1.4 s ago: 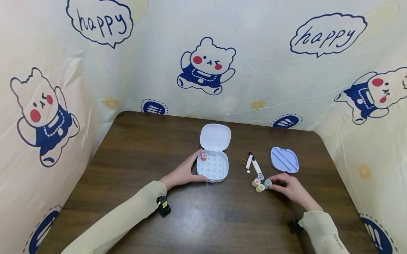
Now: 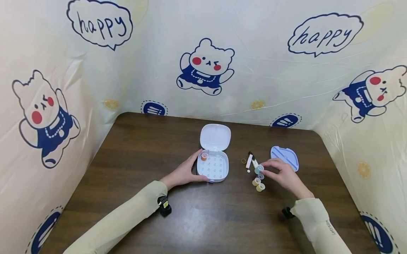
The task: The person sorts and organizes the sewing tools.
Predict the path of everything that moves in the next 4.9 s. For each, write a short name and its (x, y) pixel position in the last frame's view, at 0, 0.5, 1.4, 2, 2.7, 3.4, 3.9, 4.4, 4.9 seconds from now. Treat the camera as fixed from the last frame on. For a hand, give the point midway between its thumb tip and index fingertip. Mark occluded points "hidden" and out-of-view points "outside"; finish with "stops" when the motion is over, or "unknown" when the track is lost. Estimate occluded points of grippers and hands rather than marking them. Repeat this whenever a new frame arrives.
teal thread spool: (259, 169) (249, 166) (234, 160) (225, 156) (216, 157) (212, 157) stops
right hand: (255, 170) (246, 166) (229, 160) (220, 157) (211, 157) (207, 157) stops

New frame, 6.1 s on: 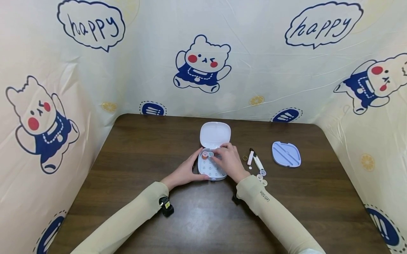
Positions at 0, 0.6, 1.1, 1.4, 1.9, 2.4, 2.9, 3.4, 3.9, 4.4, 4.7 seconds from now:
right hand: (206, 156) (212, 154) (225, 156) (231, 157) (244, 163) (255, 169) (260, 172) (258, 175) (257, 175) stops

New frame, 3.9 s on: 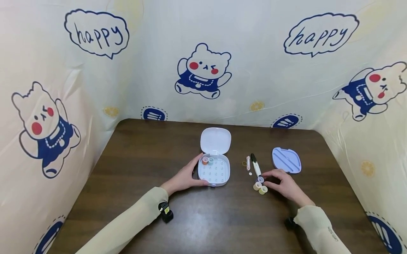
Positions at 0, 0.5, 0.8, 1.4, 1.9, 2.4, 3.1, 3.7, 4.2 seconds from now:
yellow thread spool: (263, 190) (263, 190) (263, 190) (263, 190) (263, 190) (263, 191) (262, 186) (262, 184) (257, 178)
right hand: (257, 181) (256, 181) (255, 182) (253, 181) (257, 185) (256, 191) (256, 187) (257, 186) (252, 179)

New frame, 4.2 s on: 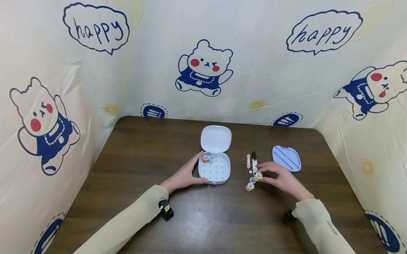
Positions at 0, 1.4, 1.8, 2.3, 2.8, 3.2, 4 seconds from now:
yellow thread spool: (258, 176) (224, 161) (219, 161) stops
right hand: (252, 178) (219, 163) (214, 163) (213, 160) (212, 160) (212, 161) (223, 161)

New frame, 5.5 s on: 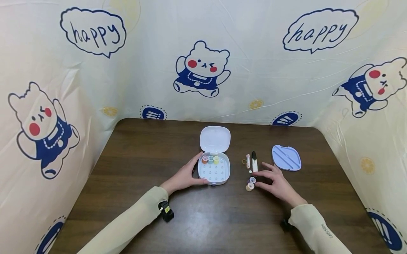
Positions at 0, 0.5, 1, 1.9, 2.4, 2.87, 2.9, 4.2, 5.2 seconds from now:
purple thread spool: (252, 181) (252, 180) (251, 180) (249, 174) (243, 169) (237, 164) (236, 164) (223, 159) (222, 159)
right hand: (249, 180) (246, 181) (247, 181) (244, 175) (239, 170) (232, 165) (232, 165) (218, 160) (217, 160)

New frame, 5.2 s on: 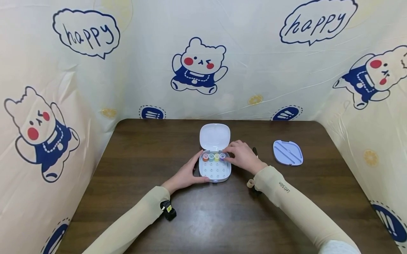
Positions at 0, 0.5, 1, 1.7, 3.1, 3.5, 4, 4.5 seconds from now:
right hand: (217, 157) (218, 158) (217, 158) (217, 158) (236, 168) (244, 175) (246, 181) (245, 182)

